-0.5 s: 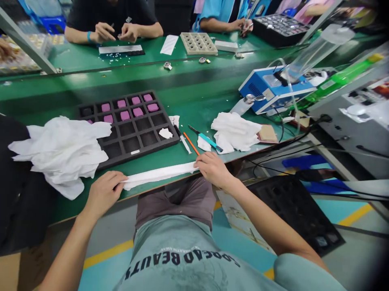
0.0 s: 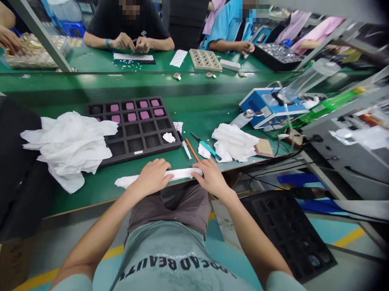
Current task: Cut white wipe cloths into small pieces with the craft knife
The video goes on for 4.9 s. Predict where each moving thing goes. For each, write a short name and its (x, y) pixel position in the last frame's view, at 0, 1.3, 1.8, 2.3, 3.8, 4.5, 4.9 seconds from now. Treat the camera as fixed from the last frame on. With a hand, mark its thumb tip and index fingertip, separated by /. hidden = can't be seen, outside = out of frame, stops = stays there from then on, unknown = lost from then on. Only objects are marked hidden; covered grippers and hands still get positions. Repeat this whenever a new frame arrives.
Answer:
white wipe cloth: (167, 175) (176, 170) (179, 171) (178, 174) (179, 179) (181, 187) (178, 198)
teal craft knife: (205, 146) (191, 199) (195, 187) (197, 185) (201, 177) (199, 190) (196, 201)
left hand: (167, 174)/(167, 171) (172, 171)/(166, 155) (175, 176)/(168, 168) (178, 178)/(170, 160) (182, 183)/(175, 190) (190, 185)/(184, 193) (185, 198)/(176, 207)
right hand: (193, 171)/(192, 167) (195, 205)/(190, 200) (197, 192)/(191, 185) (203, 191)/(195, 184) (204, 180)/(197, 181) (198, 192)/(193, 189) (195, 204)/(190, 199)

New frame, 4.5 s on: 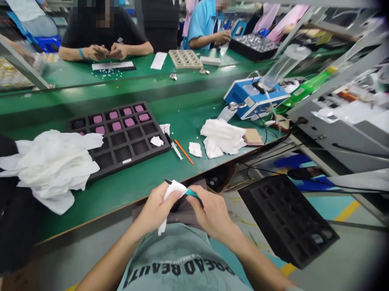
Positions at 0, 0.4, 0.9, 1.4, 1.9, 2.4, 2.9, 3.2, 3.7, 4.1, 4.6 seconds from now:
white wipe cloth: (173, 192) (171, 205) (173, 223) (178, 226) (175, 227) (178, 225) (178, 221) (180, 225) (172, 216) (190, 181) (230, 123)
teal craft knife: (191, 193) (190, 205) (194, 223) (195, 225) (197, 229) (192, 223) (189, 216) (195, 221) (211, 198) (220, 169) (252, 131)
left hand: (180, 190)/(176, 198) (179, 203)/(171, 214) (184, 222)/(175, 234) (189, 228)/(177, 236) (189, 229)/(176, 239) (190, 227)/(175, 238) (192, 224)/(177, 237) (193, 224)/(178, 237) (184, 213)/(176, 221) (191, 193)/(187, 181) (145, 177)/(140, 169)
right hand: (190, 195)/(186, 193) (190, 208)/(185, 203) (194, 225)/(187, 218) (196, 227)/(191, 220) (196, 227)/(190, 221) (196, 225)/(189, 218) (195, 220)/(189, 213) (195, 219)/(189, 212) (212, 202)/(207, 195) (207, 167)/(209, 173) (239, 129)/(245, 126)

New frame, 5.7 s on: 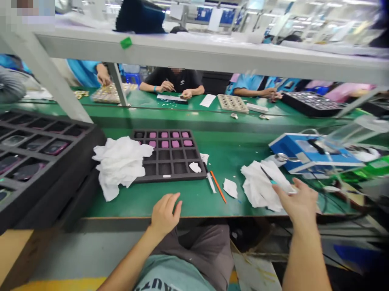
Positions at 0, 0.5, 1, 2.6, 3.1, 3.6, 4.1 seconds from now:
teal craft knife: (274, 184) (242, 186) (244, 182) hidden (242, 192) stops
large bunch of white cloths: (120, 163) (127, 163) hidden (130, 154) (129, 171) (123, 163) (118, 164)
white wipe cloth: hidden hidden hidden (128, 98) (226, 91) (243, 101) (224, 155)
left hand: (178, 202)/(180, 196) (131, 158)/(128, 147) unknown
right hand: (274, 185)/(289, 179) (242, 190)/(243, 183) (249, 188)/(246, 179) (156, 81)/(152, 85) outside outside/(282, 23) (255, 65)/(248, 76)

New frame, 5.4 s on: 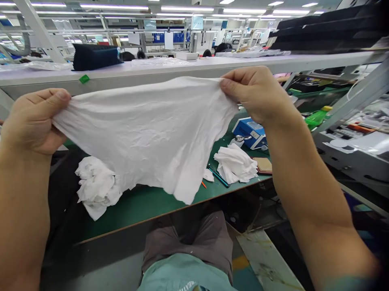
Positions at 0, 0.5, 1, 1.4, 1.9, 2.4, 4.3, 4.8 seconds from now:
white wipe cloth: (155, 133) (161, 160) (166, 180) (170, 181) (164, 190) (165, 193) (141, 154) (149, 167)

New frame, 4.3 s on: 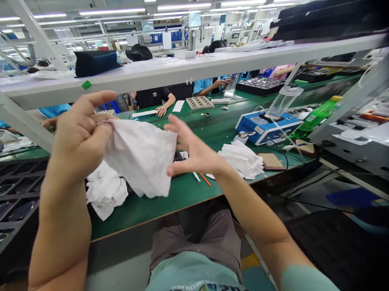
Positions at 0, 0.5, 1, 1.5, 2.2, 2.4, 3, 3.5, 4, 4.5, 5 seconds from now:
white wipe cloth: (143, 155) (152, 167) (167, 149) (169, 156) (170, 180) (167, 176) (148, 143) (153, 135) (186, 159) (179, 189) (180, 193)
left hand: (116, 125)/(115, 97) (129, 133)/(130, 113) unknown
right hand: (163, 174)/(164, 119) (178, 157)/(170, 154) (207, 107)/(204, 118) (184, 120)/(186, 130) (160, 148)/(155, 141) (166, 149)/(164, 130) (140, 103)/(148, 105) (132, 101)/(148, 104) (212, 124)/(215, 127) (212, 180)/(217, 183) (228, 186)/(226, 187)

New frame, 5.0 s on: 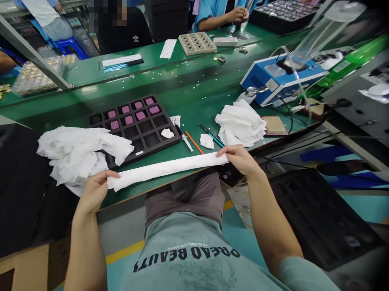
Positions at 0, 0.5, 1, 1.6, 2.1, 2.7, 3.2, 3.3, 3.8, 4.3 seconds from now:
teal craft knife: (213, 137) (213, 137) (213, 137) (213, 137) (213, 137) (214, 134) (244, 121) (253, 130) (192, 182) (197, 181)
white wipe cloth: (167, 168) (167, 172) (164, 174) (151, 178) (153, 176) (154, 173) (157, 172) (158, 170) (160, 171) (162, 173)
left hand: (115, 182)/(117, 178) (123, 181)/(120, 179) (202, 183)/(198, 164) (154, 190)/(158, 182) (168, 170)/(162, 169) (169, 166)/(167, 165) (176, 162)/(172, 155) (178, 158)/(174, 150) (179, 159)/(180, 154) (166, 169)/(167, 163)
right hand: (222, 157)/(219, 158) (211, 158)/(212, 154) (212, 157)/(213, 150) (164, 173)/(163, 162) (213, 143)/(212, 141) (220, 140)/(218, 138) (244, 131)/(241, 125) (248, 140)/(244, 138) (192, 191)/(189, 191) (194, 187)/(193, 185)

